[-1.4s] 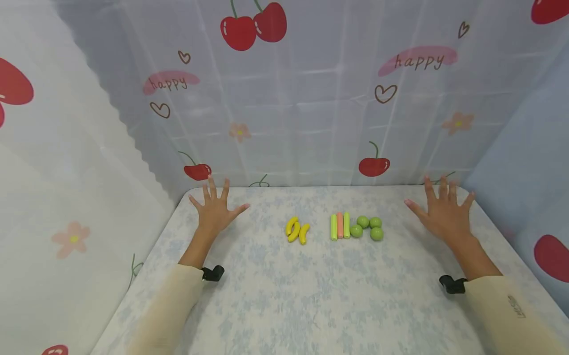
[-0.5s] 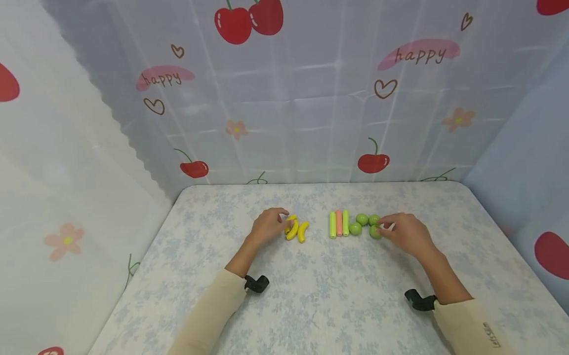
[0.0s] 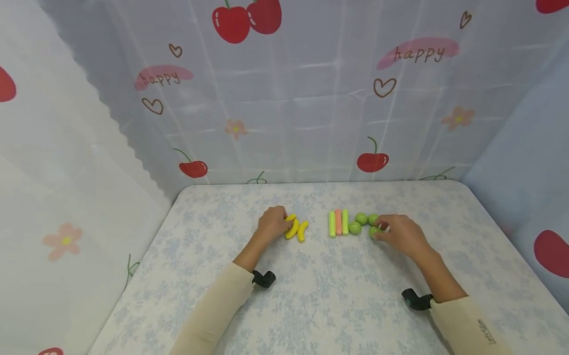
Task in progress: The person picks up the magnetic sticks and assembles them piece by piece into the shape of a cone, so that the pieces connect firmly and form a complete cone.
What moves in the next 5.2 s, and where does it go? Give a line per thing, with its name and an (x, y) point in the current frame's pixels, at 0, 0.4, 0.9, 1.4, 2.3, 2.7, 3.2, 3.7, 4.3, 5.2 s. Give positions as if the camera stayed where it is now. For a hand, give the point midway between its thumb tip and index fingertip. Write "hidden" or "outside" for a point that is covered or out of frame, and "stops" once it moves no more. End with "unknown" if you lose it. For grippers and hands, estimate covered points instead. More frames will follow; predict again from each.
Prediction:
yellow curved magnetic stick: (289, 219) (284, 216) (278, 224) (280, 247) (292, 261) (295, 269) (299, 275) (300, 276) (300, 276) (299, 271)
green magnetic ball: (374, 233) (376, 236) (369, 237) (349, 245) (309, 249) (309, 250) (304, 251) (302, 251) (300, 252) (296, 248)
left hand: (291, 222) (288, 217) (285, 224) (288, 245) (301, 258) (305, 258) (305, 265) stops
right hand: (376, 233) (377, 238) (370, 239) (351, 247) (310, 252) (311, 251) (311, 241) (306, 231) (306, 236) (314, 234)

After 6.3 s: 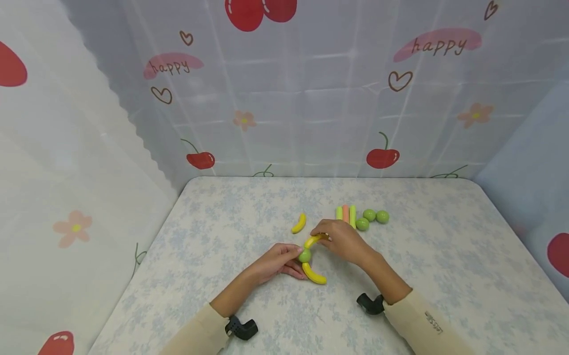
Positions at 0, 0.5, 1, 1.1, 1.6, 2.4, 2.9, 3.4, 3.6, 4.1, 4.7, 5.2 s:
yellow curved magnetic stick: (312, 276) (311, 280) (314, 282) (314, 282) (314, 281) (310, 285) (311, 285) (311, 285) (311, 285) (311, 286) (314, 290) (315, 291)
yellow curved magnetic stick: (315, 239) (313, 245) (315, 246) (315, 247) (316, 248) (311, 248) (310, 248) (310, 248) (310, 248) (310, 249) (305, 253) (300, 255)
green magnetic ball: (305, 256) (304, 260) (306, 262) (305, 262) (304, 262) (302, 264) (302, 264) (302, 264) (302, 265) (302, 266) (301, 271) (300, 275)
green magnetic ball: (382, 217) (382, 217) (382, 217) (382, 217) (382, 217) (382, 218) (352, 228) (332, 244) (329, 245) (328, 243) (320, 246) (314, 246)
right hand: (317, 241) (317, 243) (324, 240) (331, 235) (375, 213) (379, 220) (353, 230) (331, 245) (329, 246) (329, 244) (321, 245) (312, 237)

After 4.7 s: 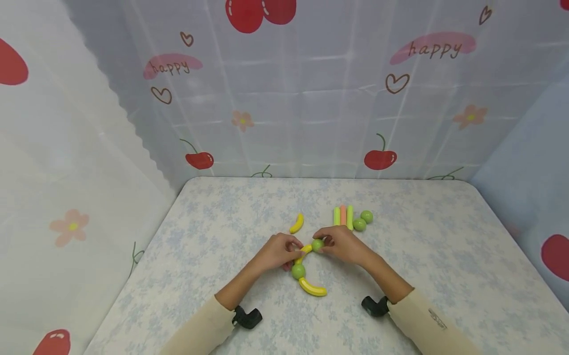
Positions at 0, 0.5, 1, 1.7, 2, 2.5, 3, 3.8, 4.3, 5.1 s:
yellow curved magnetic stick: (311, 290) (312, 291) (312, 291) (312, 291) (312, 290) (312, 291) (311, 291) (312, 291) (311, 292) (327, 289)
yellow curved magnetic stick: (302, 252) (297, 255) (296, 255) (296, 255) (296, 255) (296, 255) (296, 256) (296, 255) (295, 256) (296, 268)
yellow curved magnetic stick: (299, 224) (299, 224) (297, 226) (299, 224) (303, 222) (307, 218) (316, 224) (331, 247) (330, 252) (321, 247)
green magnetic ball: (298, 271) (297, 275) (296, 275) (296, 275) (297, 275) (296, 276) (296, 275) (297, 275) (296, 275) (307, 284)
green magnetic ball: (317, 246) (311, 246) (310, 246) (310, 246) (310, 246) (311, 247) (311, 247) (310, 246) (310, 247) (303, 250)
right hand: (318, 245) (309, 237) (305, 222) (307, 224) (307, 224) (309, 218) (317, 226) (332, 246) (329, 252) (322, 248)

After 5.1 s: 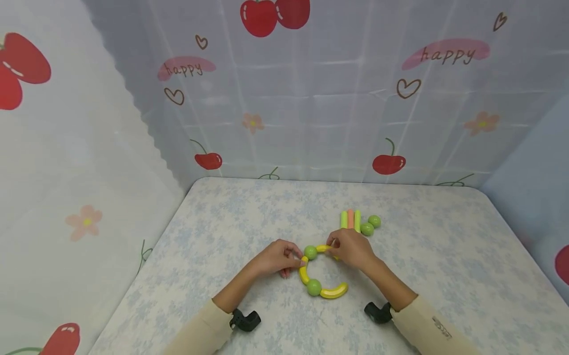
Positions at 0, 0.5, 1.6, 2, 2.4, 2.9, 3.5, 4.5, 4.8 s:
yellow curved magnetic stick: (334, 293) (336, 293) (337, 293) (339, 289) (340, 276) (336, 267) stops
yellow curved magnetic stick: (303, 270) (302, 271) (301, 279) (301, 284) (309, 290) (317, 291) stops
yellow curved magnetic stick: (328, 249) (328, 251) (320, 252) (315, 254) (308, 253) (307, 257) stops
green magnetic ball: (314, 287) (314, 290) (317, 294) (321, 297) (331, 291) (338, 285) stops
green magnetic ball: (310, 252) (309, 254) (305, 259) (301, 264) (301, 269) (302, 274) stops
left hand: (307, 262) (303, 251) (322, 249) (317, 252) (313, 253) stops
right hand: (330, 251) (345, 256) (339, 286) (337, 280) (337, 265) (332, 260) (343, 245) (369, 233) (368, 236)

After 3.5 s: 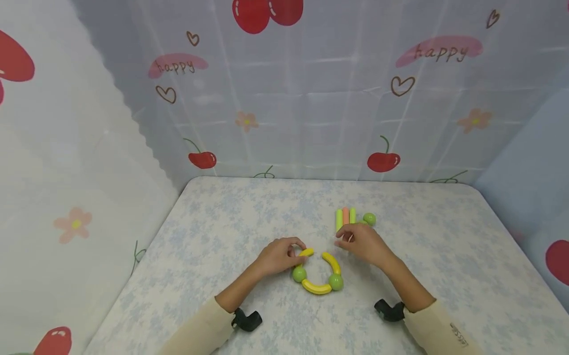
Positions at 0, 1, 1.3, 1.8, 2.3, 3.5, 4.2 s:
green magnetic ball: hidden (363, 230) (362, 232) (347, 233) (322, 245) (319, 251) (320, 252)
right hand: (340, 243) (365, 230) (364, 234) (350, 235) (325, 247) (324, 253) (335, 239)

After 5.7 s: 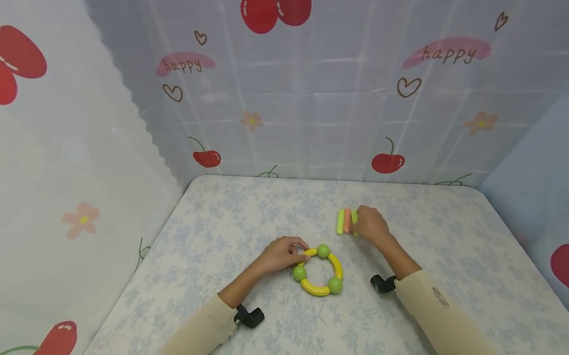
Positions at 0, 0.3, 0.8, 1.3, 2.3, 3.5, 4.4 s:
yellow curved magnetic stick: (337, 264) (337, 264) (337, 265) (337, 265) (337, 266) (338, 272) (325, 285)
yellow curved magnetic stick: (314, 291) (314, 291) (314, 291) (313, 292) (313, 291) (307, 285) (299, 263)
yellow curved magnetic stick: (306, 254) (306, 255) (306, 255) (306, 255) (306, 255) (311, 253) (328, 252)
green magnetic ball: (335, 285) (335, 285) (336, 285) (335, 286) (335, 286) (328, 289) (304, 280)
green magnetic ball: (300, 273) (299, 273) (300, 273) (299, 274) (299, 274) (299, 266) (311, 248)
green magnetic ball: (323, 251) (323, 252) (323, 252) (322, 252) (323, 253) (329, 255) (338, 270)
light green straight magnetic stick: (354, 220) (355, 226) (348, 229) (333, 233) (326, 238) (333, 241) (343, 258)
right hand: (357, 223) (357, 226) (349, 231) (335, 236) (327, 243) (337, 256) (348, 269)

